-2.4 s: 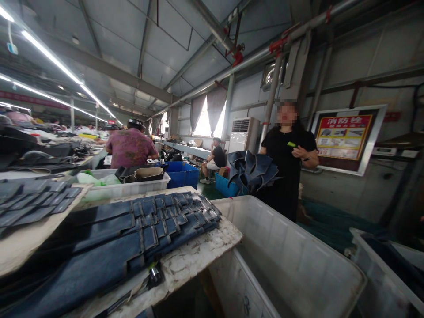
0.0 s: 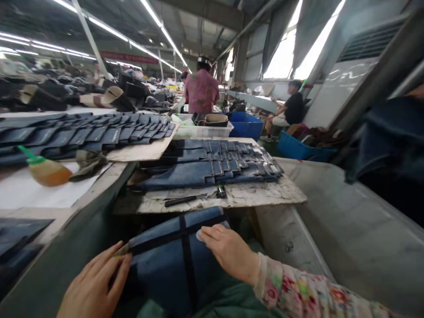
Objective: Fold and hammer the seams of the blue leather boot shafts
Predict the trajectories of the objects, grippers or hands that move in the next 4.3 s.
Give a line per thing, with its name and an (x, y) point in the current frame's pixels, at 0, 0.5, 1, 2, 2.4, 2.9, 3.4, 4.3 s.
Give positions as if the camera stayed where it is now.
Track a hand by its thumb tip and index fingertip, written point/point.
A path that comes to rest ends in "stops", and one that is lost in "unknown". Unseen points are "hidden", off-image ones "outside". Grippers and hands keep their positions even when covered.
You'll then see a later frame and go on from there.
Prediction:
small black-headed hammer: (197, 197) (201, 195) (190, 201) (159, 256) (178, 259) (210, 236) (163, 258) (197, 199)
blue leather boot shaft: (178, 258) (192, 247) (187, 255) stops
right hand: (209, 244)/(197, 235) (215, 244)/(202, 234) (219, 247)/(207, 236) (226, 253)/(214, 240) (226, 251)/(214, 239) (226, 252)/(214, 240) (226, 254)/(214, 240) (230, 238)/(221, 221)

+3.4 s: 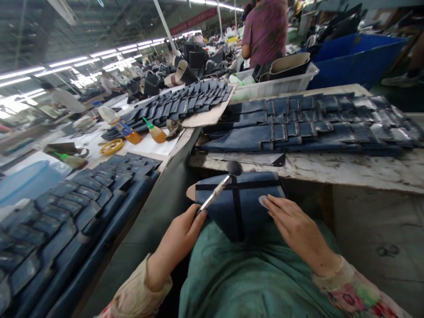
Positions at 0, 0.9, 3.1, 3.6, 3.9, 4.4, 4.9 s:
small black-headed hammer: (214, 194) (245, 163) (250, 165) stops
blue leather boot shaft: hidden hidden hidden hidden (216, 28) (197, 153) (238, 192)
left hand: (207, 214)/(205, 222) (236, 168)/(232, 168) unknown
right hand: (273, 214)/(262, 200) (280, 203)/(272, 185) unknown

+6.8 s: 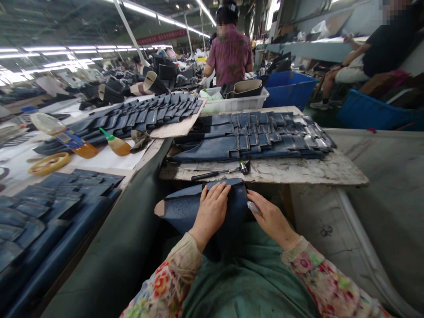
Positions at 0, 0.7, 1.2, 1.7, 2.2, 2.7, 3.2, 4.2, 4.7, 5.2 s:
blue leather boot shaft: (213, 217) (208, 206) (205, 206) (205, 212) (204, 214) (207, 216) (206, 216) (207, 215) (203, 220) (201, 218)
left hand: (224, 199)/(231, 187) (240, 196)/(242, 187) (236, 196)/(238, 189) (215, 202)/(219, 192) (200, 212)/(201, 198) (203, 215)/(201, 200) (201, 203)/(202, 198) (201, 207)/(203, 198) (188, 211)/(190, 200) (164, 213)/(168, 203)
right hand: (252, 206)/(244, 196) (262, 193)/(261, 178) (247, 191)/(240, 185) (227, 198)/(220, 192) (213, 200)/(207, 194) (212, 200)/(208, 195) (211, 201)/(206, 197) (208, 195)/(203, 191) (198, 202)/(191, 200) (171, 205)/(169, 205)

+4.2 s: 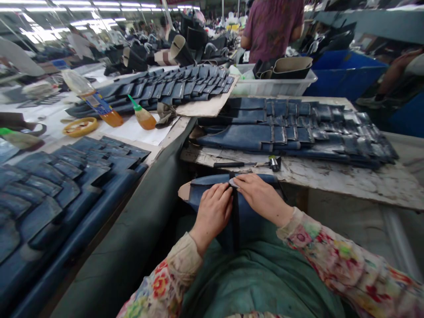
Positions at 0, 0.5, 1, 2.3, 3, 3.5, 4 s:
small black-headed hammer: (247, 164) (247, 164) (247, 164) (252, 160) (204, 185) (211, 206) (226, 194)
left hand: (230, 200)/(232, 190) (214, 200)/(217, 189) (189, 197)/(193, 187) (244, 163)/(241, 159) (191, 218)/(189, 222) (193, 227)/(190, 231) (214, 218)/(211, 224)
right hand: (239, 188)/(232, 182) (227, 194)/(219, 189) (198, 191)/(194, 190) (257, 202)/(247, 192) (265, 210)/(255, 199) (266, 211)/(256, 200) (270, 213)/(258, 200)

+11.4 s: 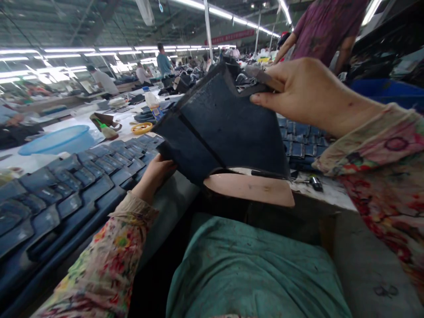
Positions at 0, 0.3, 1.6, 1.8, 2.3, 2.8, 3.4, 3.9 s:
blue leather boot shaft: (222, 131) (237, 147) (230, 122) (230, 125) (262, 185) (261, 201) (260, 207) (256, 206)
left hand: (176, 163)/(174, 153) (189, 168)/(189, 160) (176, 161)/(176, 149) (178, 161)/(177, 150) (202, 179)/(202, 176) (240, 182)/(241, 174) (273, 191)/(282, 181) (272, 193)/(282, 185)
right hand: (253, 101)/(269, 104) (273, 118)/(286, 120) (271, 87)/(294, 92) (273, 90)/(298, 95) (301, 165)/(311, 170) (304, 186)/(307, 191) (298, 208)/(293, 196) (298, 207)/(293, 196)

